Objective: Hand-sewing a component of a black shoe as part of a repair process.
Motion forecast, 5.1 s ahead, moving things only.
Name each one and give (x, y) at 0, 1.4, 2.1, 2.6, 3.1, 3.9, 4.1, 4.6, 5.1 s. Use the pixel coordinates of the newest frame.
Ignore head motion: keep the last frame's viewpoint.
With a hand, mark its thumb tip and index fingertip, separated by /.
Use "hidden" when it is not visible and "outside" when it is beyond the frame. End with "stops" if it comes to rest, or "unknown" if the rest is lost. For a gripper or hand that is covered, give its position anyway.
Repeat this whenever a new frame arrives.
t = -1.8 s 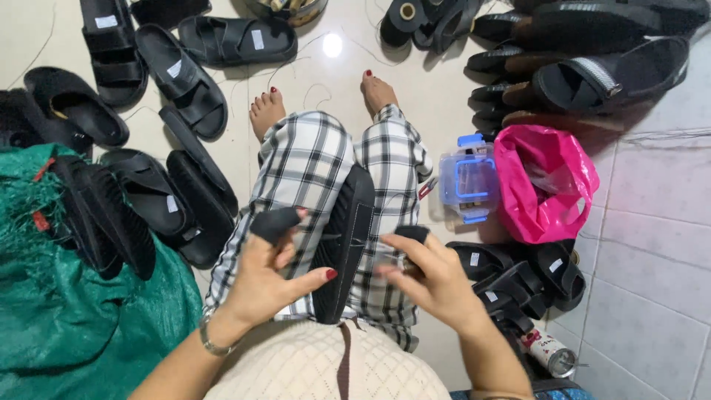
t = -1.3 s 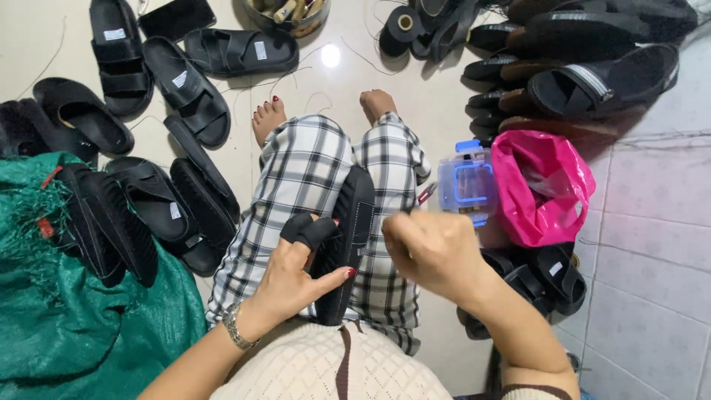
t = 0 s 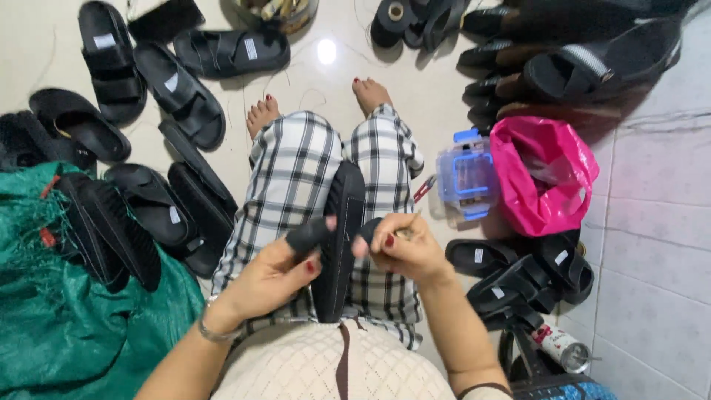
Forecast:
sewing awl: (402, 234) (388, 231) (363, 238) (363, 239) (354, 233) (393, 248) (432, 266) (499, 218) (412, 251)
thin sewing thread: (349, 233) (345, 228) (327, 249) (333, 235) (332, 238) (355, 235) (369, 250) (354, 239) (327, 246)
left hand: (314, 268)/(327, 233) (330, 271)/(340, 188) (312, 264)/(299, 260) (337, 275)/(329, 263) (325, 265)/(326, 255) (348, 273)/(328, 219) (351, 273)/(333, 222) (209, 223)/(192, 242) (308, 299)/(324, 284)
right hand: (385, 241)/(379, 245) (390, 246)/(361, 226) (368, 244)/(367, 233) (369, 241)/(363, 232) (367, 243)/(356, 230) (372, 249)/(376, 249) (413, 274)/(403, 276) (475, 202)/(474, 190) (389, 268)/(390, 266)

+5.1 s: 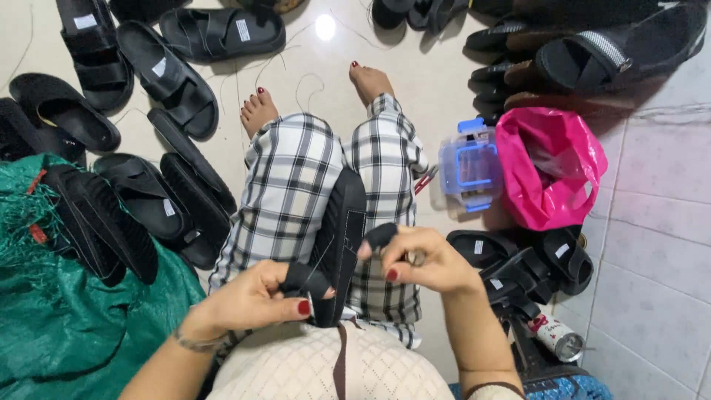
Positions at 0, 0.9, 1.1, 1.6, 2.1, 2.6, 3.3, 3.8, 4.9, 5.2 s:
sewing awl: (413, 257) (405, 212) (441, 191) (390, 237) (380, 244) (366, 238) (348, 230) (355, 227) (432, 276) (414, 250)
thin sewing thread: (327, 250) (358, 225) (354, 227) (331, 242) (343, 241) (327, 237) (328, 228) (335, 225) (327, 241) (360, 236)
left hand: (306, 303)/(324, 288) (322, 271)/(300, 293) (268, 274)/(263, 292) (323, 269)/(323, 178) (339, 274)/(341, 204) (317, 253)/(306, 245) (329, 277)/(314, 273) (335, 267)/(332, 255) (334, 265)/(317, 217) (350, 269)/(322, 208)
right hand: (389, 273)/(390, 271) (378, 205)/(379, 209) (418, 197)/(421, 183) (390, 252)/(363, 228) (392, 268)/(360, 234) (376, 235)/(354, 212) (365, 237)/(368, 231) (367, 238)/(366, 228) (407, 277)/(403, 235) (380, 264)/(380, 264)

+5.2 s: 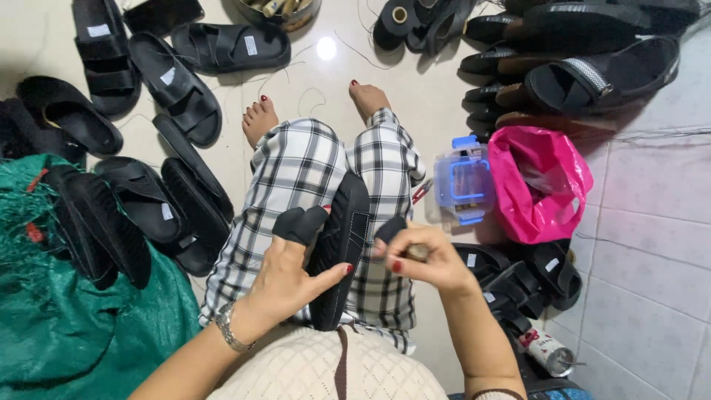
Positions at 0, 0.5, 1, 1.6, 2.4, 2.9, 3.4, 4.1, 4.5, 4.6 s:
black sandal with stitched sole: (339, 250) (348, 250) (350, 247) (350, 247) (348, 237) (352, 215) (348, 234) (344, 239) stops
sewing awl: (414, 252) (381, 254) (379, 241) (418, 254) (370, 202) (372, 202) (402, 238) (394, 243) (382, 245) (376, 241)
thin sewing thread: (362, 238) (343, 234) (358, 231) (363, 236) hidden hidden (361, 228) (354, 229) hidden hidden
left hand: (351, 270)/(325, 209) (332, 255)/(329, 228) (302, 242)/(306, 226) (315, 283)/(310, 279) (346, 298)/(320, 242) (340, 278)/(328, 251) (298, 237)/(288, 165) (337, 261)/(346, 189) (344, 265)/(352, 199) (343, 263)/(350, 196)
right hand: (382, 264)/(381, 265) (378, 259)/(382, 255) (408, 209)/(409, 216) (395, 257)/(393, 251) (345, 200)/(382, 142) (353, 206)/(373, 152) (403, 251)/(387, 220) (401, 255)/(368, 227) (392, 263)/(364, 235) (381, 250)/(360, 231)

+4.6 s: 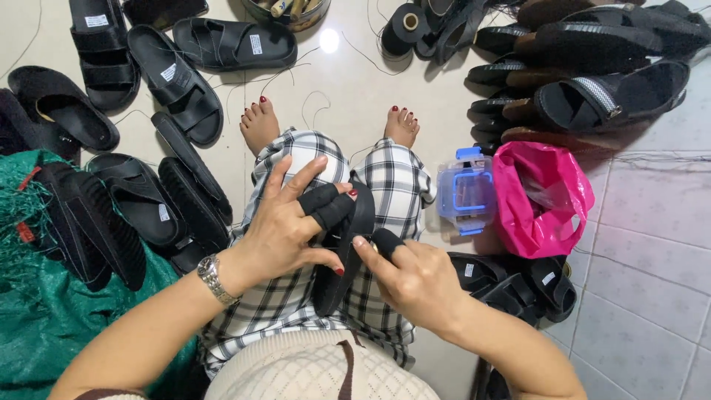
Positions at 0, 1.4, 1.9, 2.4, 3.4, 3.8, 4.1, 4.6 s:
black sandal with stitched sole: (343, 247) (350, 244) (352, 242) (349, 235) (349, 235) (351, 242) (356, 235) (356, 235)
sewing awl: (375, 248) (410, 265) (384, 262) (413, 247) (405, 243) (403, 242) (401, 265) (397, 240)
thin sewing thread: hidden (365, 233) (366, 232) (363, 230) (361, 227) (340, 239) (363, 238) (359, 223)
left hand: (342, 269)/(350, 202) (349, 268)/(335, 217) (340, 258)/(333, 225) (323, 248)/(287, 272) (212, 200)/(186, 188) (340, 262)/(352, 187) (331, 266)/(291, 280) (340, 250)/(309, 265)
right hand: (380, 257)/(360, 238) (386, 265)/(384, 256) (400, 261)/(386, 245) (389, 243)/(399, 214) (410, 245)/(398, 215) (397, 253)/(374, 227) (377, 270)/(380, 232) (371, 233)/(370, 245)

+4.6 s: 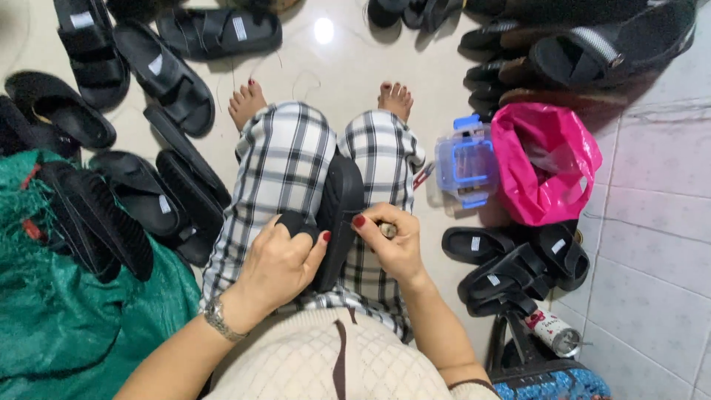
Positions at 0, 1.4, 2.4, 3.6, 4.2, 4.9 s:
black sandal with stitched sole: (338, 222) (333, 238) (336, 239) (337, 236) (341, 231) (336, 235)
sewing awl: (387, 230) (357, 233) (358, 234) (437, 283) (412, 273) (392, 248)
thin sewing thread: (348, 214) (343, 236) (328, 230) (367, 236) (366, 233) (349, 228)
left hand: (329, 243)/(300, 259) (333, 257)/(336, 189) (321, 248)/(323, 234) (330, 252)/(310, 203) (354, 249)/(334, 195) (299, 239)/(270, 261)
right hand: (359, 224)/(360, 236) (379, 256)/(355, 230) (370, 239)/(364, 230) (420, 288)/(417, 245) (401, 271)/(386, 265) (368, 247)/(368, 218)

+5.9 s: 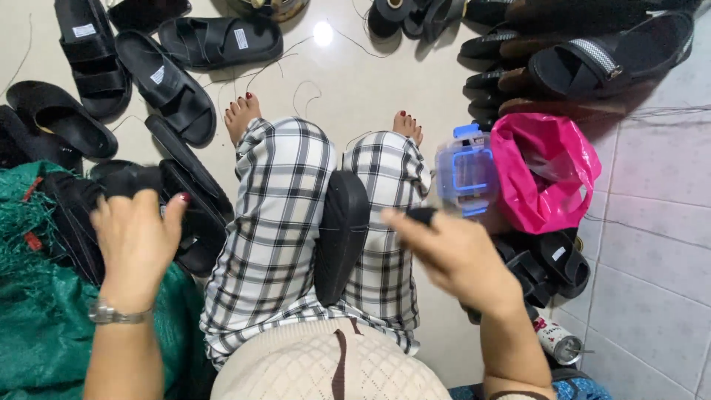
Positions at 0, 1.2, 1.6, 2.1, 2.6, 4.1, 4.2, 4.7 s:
sewing awl: hidden hidden (362, 229) (351, 227) (344, 232) (342, 229) (387, 237) (419, 242)
thin sewing thread: (355, 228) (331, 225) (337, 230) (338, 224) (332, 234) (336, 230) (340, 229) (362, 225)
left hand: (198, 200)/(167, 204) (335, 248)/(324, 207) (329, 250)/(331, 235) (321, 244)/(327, 233) (323, 242)/(322, 232) (346, 256)/(329, 239) (349, 253)/(324, 236) (349, 256)/(331, 199)
right hand: (412, 233)/(392, 208) (388, 245)/(364, 219) (385, 235)/(375, 225) (388, 237)/(364, 223) (381, 235)/(358, 223) (382, 237)/(358, 222) (402, 251)/(368, 227) (391, 253)/(390, 245)

